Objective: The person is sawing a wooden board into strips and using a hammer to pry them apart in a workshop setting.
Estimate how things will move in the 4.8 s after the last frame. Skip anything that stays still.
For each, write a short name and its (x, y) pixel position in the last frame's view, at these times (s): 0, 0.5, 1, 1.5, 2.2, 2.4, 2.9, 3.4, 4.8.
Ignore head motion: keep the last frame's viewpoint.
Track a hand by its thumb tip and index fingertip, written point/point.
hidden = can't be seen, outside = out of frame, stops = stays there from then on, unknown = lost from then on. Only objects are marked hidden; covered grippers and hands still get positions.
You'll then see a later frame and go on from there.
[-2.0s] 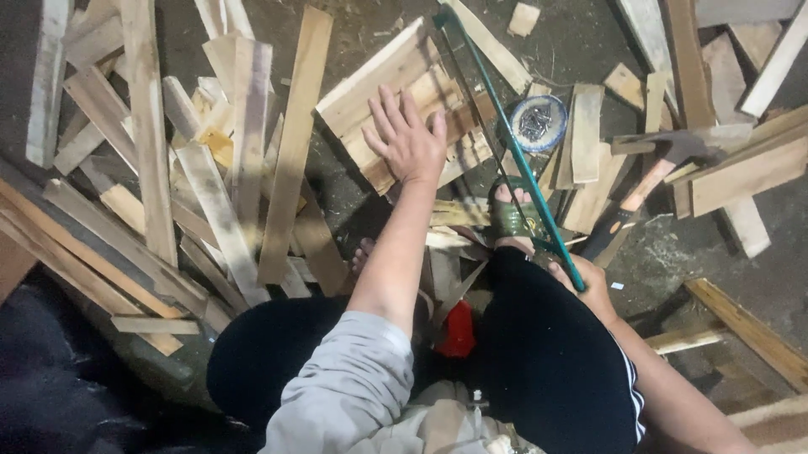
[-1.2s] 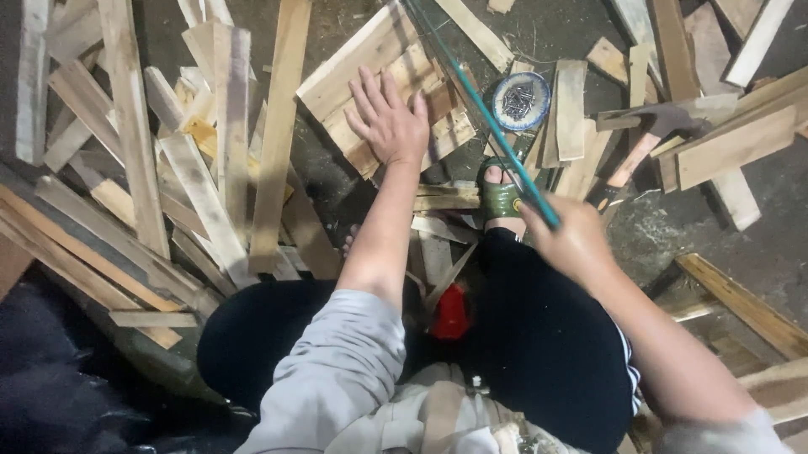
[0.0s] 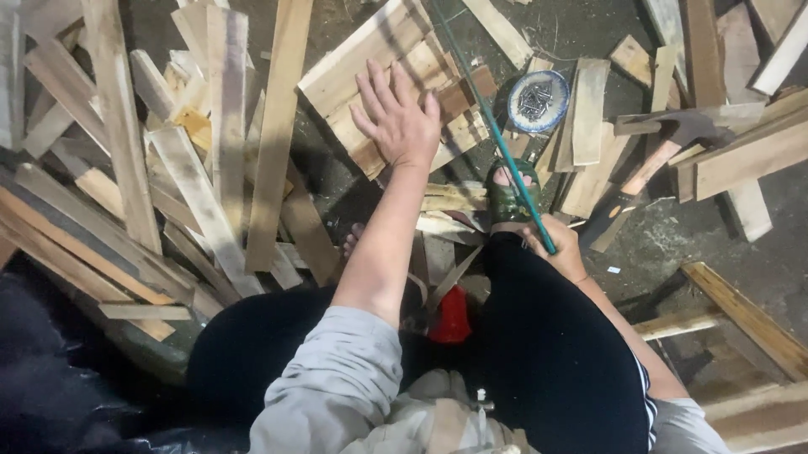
teal hacksaw: (490, 126) (517, 106) (490, 75) (518, 110) (654, 112) (691, 117) (721, 111) (724, 103) (749, 126)
short reddish-brown wooden strip: (442, 106) (444, 109) (442, 107) (441, 112) (439, 114) (440, 113) (444, 112) (451, 92) (383, 103)
left hand: (431, 95)/(393, 65) (431, 94)/(395, 70) (429, 95)/(393, 72) (428, 94)/(393, 69) (428, 96)/(393, 71) (430, 97)/(394, 73) (440, 131)/(436, 104) (448, 120)/(438, 79) (393, 121)/(366, 102)
right hand: (526, 230)/(532, 234) (523, 211)/(523, 204) (499, 173)/(505, 183) (534, 208)/(531, 209) (618, 190)/(606, 199) (639, 186)/(616, 194) (633, 186)/(624, 190) (625, 188)/(619, 189) (700, 192)/(705, 190)

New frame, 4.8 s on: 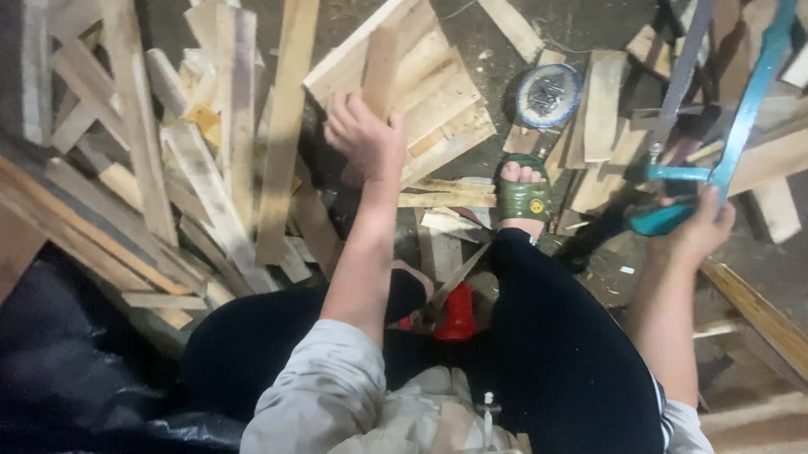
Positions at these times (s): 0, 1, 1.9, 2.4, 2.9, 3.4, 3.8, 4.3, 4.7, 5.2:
teal hacksaw: (730, 120) outside stops
claw hammer: (656, 183) (656, 183) (584, 163) (579, 164) (500, 128) (489, 117) (493, 123) (563, 176) (639, 205) (618, 209)
short reddish-brown wooden strip: (375, 95) (354, 110) (285, 131) (285, 131) (285, 131) (285, 131) (285, 131) (285, 131) (316, 92) (347, 59)
left hand: (390, 112)/(361, 93) (378, 125)/(316, 94) (365, 149)/(371, 150) (376, 144)/(377, 144) (436, 131)/(422, 100) (434, 132)/(422, 96) (432, 130)/(424, 103) (387, 127)/(380, 113) (346, 116)/(330, 111) (337, 106)/(330, 87)
right hand: (712, 187)/(718, 185) (627, 181)/(683, 160) (571, 190)/(576, 161) (567, 193)/(567, 168) (516, 163)/(515, 118) (508, 146)/(498, 108) (518, 151)/(503, 115) (557, 179)/(566, 144) (627, 220)/(642, 215) (600, 225)/(623, 219)

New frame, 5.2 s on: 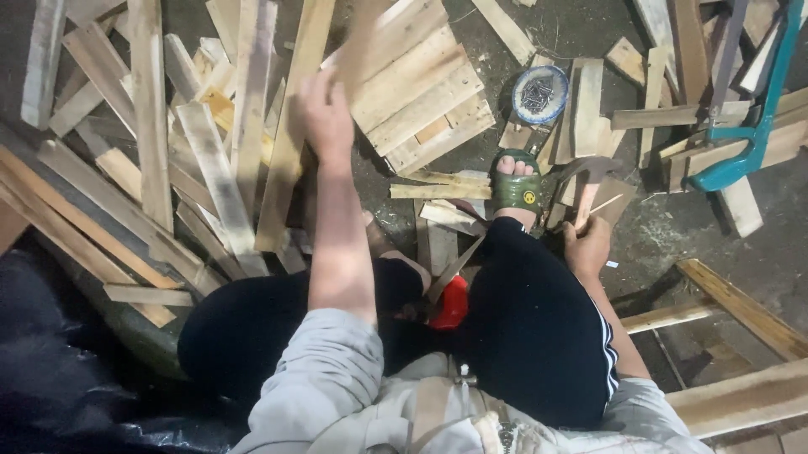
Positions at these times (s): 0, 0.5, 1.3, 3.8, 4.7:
short reddish-brown wooden strip: (357, 44) (444, 83) (432, 93) (467, 163) (467, 163)
left hand: (340, 91)/(337, 71) (358, 100)/(349, 82) (373, 144)/(354, 149) outside outside
right hand: (568, 226)/(588, 221) (569, 171)/(580, 156) (458, 112)/(464, 81) outside (759, 212)/(755, 218)

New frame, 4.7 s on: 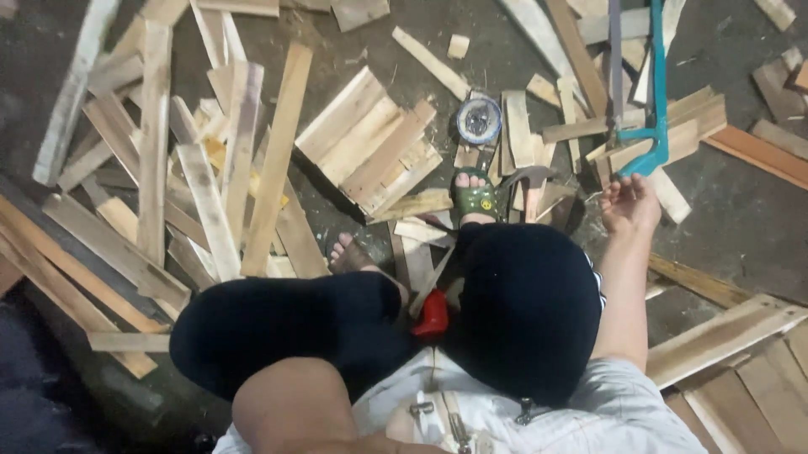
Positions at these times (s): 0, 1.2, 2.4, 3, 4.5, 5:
teal hacksaw: (649, 69) (636, 59) (429, 130) (422, 132) (427, 139) (417, 132)
short reddish-brown wooden strip: (389, 151) (378, 150) (373, 152) (378, 150) (379, 147) (372, 155)
left hand: (501, 237)/(531, 213) (379, 148)/(350, 136) (382, 142)/(350, 128) (382, 142)/(350, 128) (385, 136)/(360, 128) (389, 140)/(379, 145)
right hand: (638, 175)/(638, 181) (634, 127)/(642, 124) (488, 192)/(483, 177) (487, 192)/(484, 174) (484, 209)/(479, 193) (475, 191)/(473, 177)

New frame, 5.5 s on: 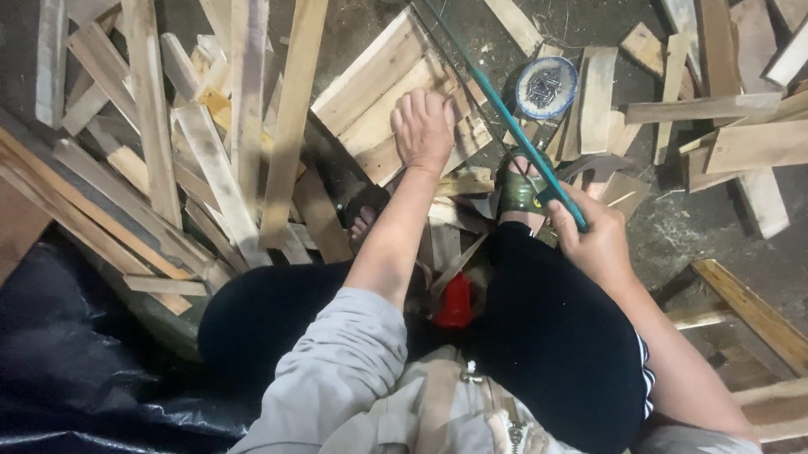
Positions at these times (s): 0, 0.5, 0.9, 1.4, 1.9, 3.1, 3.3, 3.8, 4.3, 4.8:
teal hacksaw: (492, 101) (464, 62) (490, 76) (491, 100) (466, 62) (498, 115) (466, 78) (476, 75) (491, 93) (505, 134)
right hand: (551, 205)/(552, 187) (513, 159)/(513, 141) (517, 184)/(517, 168) (542, 206)/(547, 186) (512, 160)/(515, 145) (548, 217)/(552, 200) (521, 179)/(524, 162) (509, 169)/(508, 157) (518, 198)/(527, 174) (555, 250)/(558, 229)

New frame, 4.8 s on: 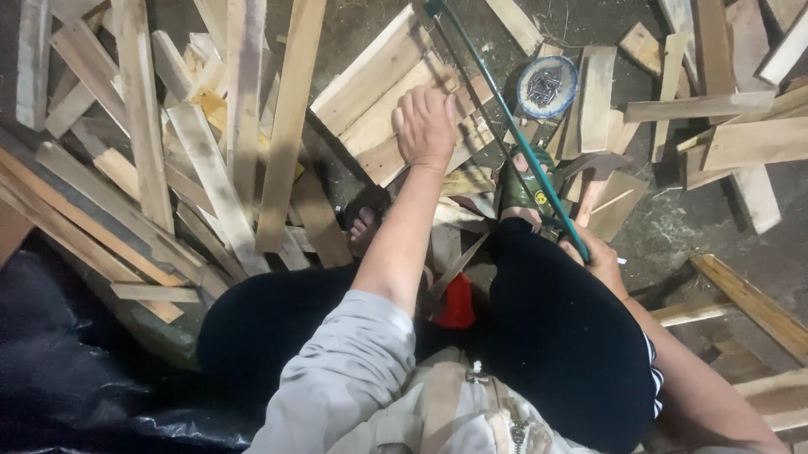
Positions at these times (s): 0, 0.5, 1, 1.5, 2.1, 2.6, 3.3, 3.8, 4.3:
teal hacksaw: (508, 129) (510, 130) (507, 126) (504, 128) (512, 123) (504, 125) (524, 130) (524, 126) (520, 132)
left hand: (455, 94)/(441, 105) (454, 93)/(438, 106) (451, 94)/(435, 107) (451, 95)/(434, 106) (444, 130)/(428, 104) (433, 95)/(436, 104) (463, 115)/(443, 82) (464, 115)/(444, 87) (449, 98)/(430, 99)
right hand: (560, 245)/(563, 223) (561, 241)/(565, 221) (567, 234)/(571, 215) (566, 234)/(568, 216) (581, 233)/(584, 223) (583, 248)/(587, 218) (585, 249)/(588, 229) (587, 246)/(592, 220) (582, 247)/(582, 223)

